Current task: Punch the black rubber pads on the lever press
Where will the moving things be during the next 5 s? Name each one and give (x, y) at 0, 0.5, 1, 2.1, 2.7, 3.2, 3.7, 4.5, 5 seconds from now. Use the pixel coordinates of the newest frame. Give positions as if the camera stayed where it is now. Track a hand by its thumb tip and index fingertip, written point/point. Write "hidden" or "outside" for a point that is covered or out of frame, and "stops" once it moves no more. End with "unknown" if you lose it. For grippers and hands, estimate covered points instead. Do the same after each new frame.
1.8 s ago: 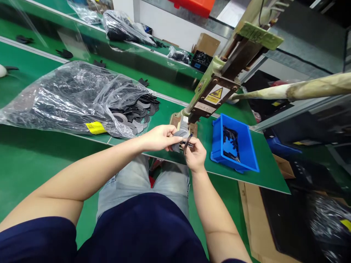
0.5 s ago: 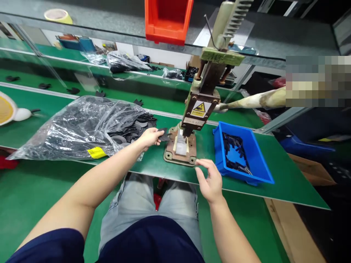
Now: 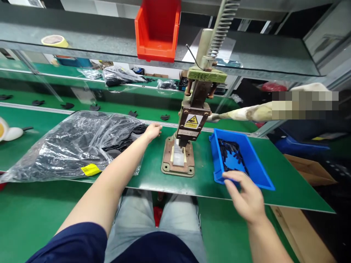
tape-wrapped press lever: (271, 111) (271, 111) (271, 111) (271, 111) (271, 111) (270, 111) (244, 130) (217, 149) (219, 150)
thin black clip: hidden hidden hidden (204, 176) (182, 183) (176, 149) stops
left hand: (164, 126)/(162, 127) (165, 176)/(162, 164) (165, 176)/(163, 167) (180, 184)/(180, 174) (179, 187)/(180, 183) (171, 150)/(174, 150) (173, 151)/(177, 151) (151, 142)/(146, 139) (161, 149)/(160, 148)
right hand: (226, 181)/(224, 174) (227, 162)/(229, 157) (221, 172)/(218, 161) (208, 181)/(208, 167) (187, 188)/(186, 173) (304, 128)/(293, 90) unknown

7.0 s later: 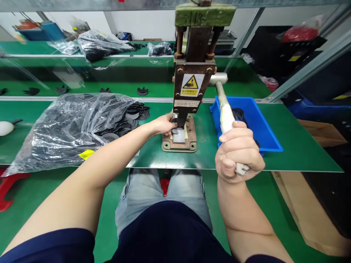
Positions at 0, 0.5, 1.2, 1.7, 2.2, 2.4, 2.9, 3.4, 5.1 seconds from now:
tape-wrapped press lever: (227, 118) (226, 116) (227, 116) (227, 118) (227, 118) (226, 118) (226, 118) (226, 118) (306, 37)
thin black clip: (179, 127) (179, 127) (179, 127) (179, 127) (179, 127) (179, 127) (179, 127) (179, 127) (181, 147)
curved black rubber pad: (175, 126) (175, 128) (178, 128) (178, 128) (178, 128) (178, 128) (178, 128) (178, 128) (176, 148)
curved black rubber pad: hidden hidden hidden hidden (157, 128) (163, 128) (170, 124) (171, 124) (164, 147)
left hand: (181, 126)/(178, 123) (179, 122)/(176, 125) (137, 120)/(136, 114) (139, 125)/(140, 122) (153, 130)/(160, 125) (161, 130)/(164, 126) (175, 124)/(169, 126) (176, 125)/(168, 126) (172, 148)/(162, 150)
right hand: (224, 159)/(222, 160) (224, 159)/(223, 161) (222, 159)/(223, 159) (222, 159)/(222, 159) (221, 158)/(223, 159) (222, 159)/(222, 159) (221, 158)/(224, 160) (225, 158)/(227, 160) (166, 152)/(171, 147)

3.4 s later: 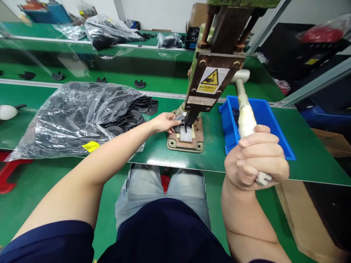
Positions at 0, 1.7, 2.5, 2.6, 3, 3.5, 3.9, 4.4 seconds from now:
tape-wrapped press lever: (247, 121) outside stops
thin black clip: (186, 126) (188, 147) (186, 150) (187, 152) (187, 150) hidden hidden hidden
curved black rubber pad: (186, 127) (180, 151) (173, 159) (175, 161) (175, 168) (168, 92) (170, 85) (170, 85)
curved black rubber pad: (179, 122) (172, 146) (172, 152) (176, 159) (177, 157) (168, 97) hidden hidden
left hand: (184, 124)/(175, 124) (181, 147)/(170, 149) (179, 152)/(169, 154) (180, 151)/(168, 156) (183, 150)/(175, 147) (170, 94)/(167, 96) (159, 95)/(157, 93) (159, 117)/(156, 107)
right hand: (247, 165)/(244, 167) (175, 151)/(178, 146) (181, 158)/(180, 153) (182, 159)/(180, 154) (185, 157)/(184, 150) (212, 149)/(212, 143) (213, 149)/(211, 144) (213, 150)/(210, 146)

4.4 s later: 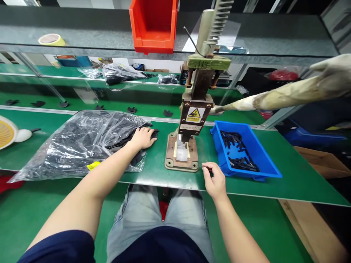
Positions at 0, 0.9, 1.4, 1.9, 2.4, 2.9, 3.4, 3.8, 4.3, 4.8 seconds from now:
tape-wrapped press lever: (282, 96) (282, 96) (282, 96) (282, 96) (282, 96) (282, 96) (265, 121) (225, 147) (223, 143) (223, 144)
thin black clip: hidden hidden (239, 158) (209, 172) (179, 177) (171, 154) (181, 148) stops
left hand: (157, 138)/(155, 130) (155, 163)/(158, 161) (155, 162)/(157, 161) (161, 166)/(161, 165) (180, 180)/(177, 180) (172, 151)/(169, 149) (177, 147)/(179, 147) (177, 148)/(180, 147) (149, 141)/(151, 139) (151, 152)/(151, 147)
right hand: (205, 169)/(203, 165) (229, 159)/(233, 156) (233, 156)/(237, 153) (209, 173)/(210, 155) (185, 181)/(178, 165) (247, 140)/(249, 120) (285, 120)/(267, 121) (217, 174)/(223, 180) (218, 173)/(220, 178) (218, 174)/(220, 178)

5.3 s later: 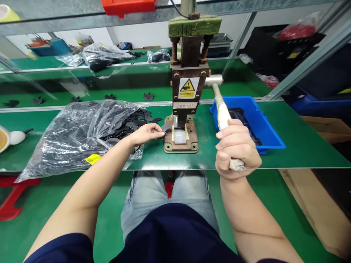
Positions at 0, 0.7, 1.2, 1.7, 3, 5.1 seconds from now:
curved black rubber pad: (166, 129) (175, 130) (178, 129) (177, 129) (177, 129) (175, 126)
curved black rubber pad: hidden hidden hidden (157, 118) (160, 126) (171, 129)
left hand: (165, 134)/(158, 132) (181, 127)/(172, 125) (178, 123)/(172, 122) (156, 122)/(156, 117) (160, 134)/(159, 124) (175, 125)/(168, 127)

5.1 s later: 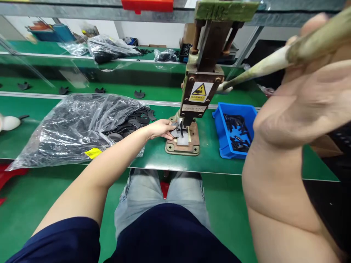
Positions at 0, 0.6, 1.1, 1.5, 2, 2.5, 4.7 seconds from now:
thin black clip: (183, 130) (172, 158) (173, 161) (172, 164) hidden hidden hidden
curved black rubber pad: (182, 129) (180, 150) (177, 151) (176, 149) (160, 123) (167, 95) (167, 95)
curved black rubber pad: (175, 131) (175, 148) (172, 150) (173, 156) (161, 123) (167, 95) (167, 95)
left hand: (180, 127)/(172, 128) (177, 150)/(166, 151) (174, 147)/(166, 146) (175, 151)/(166, 153) (159, 117)/(156, 124) (162, 90)/(160, 94) (150, 144)/(150, 147)

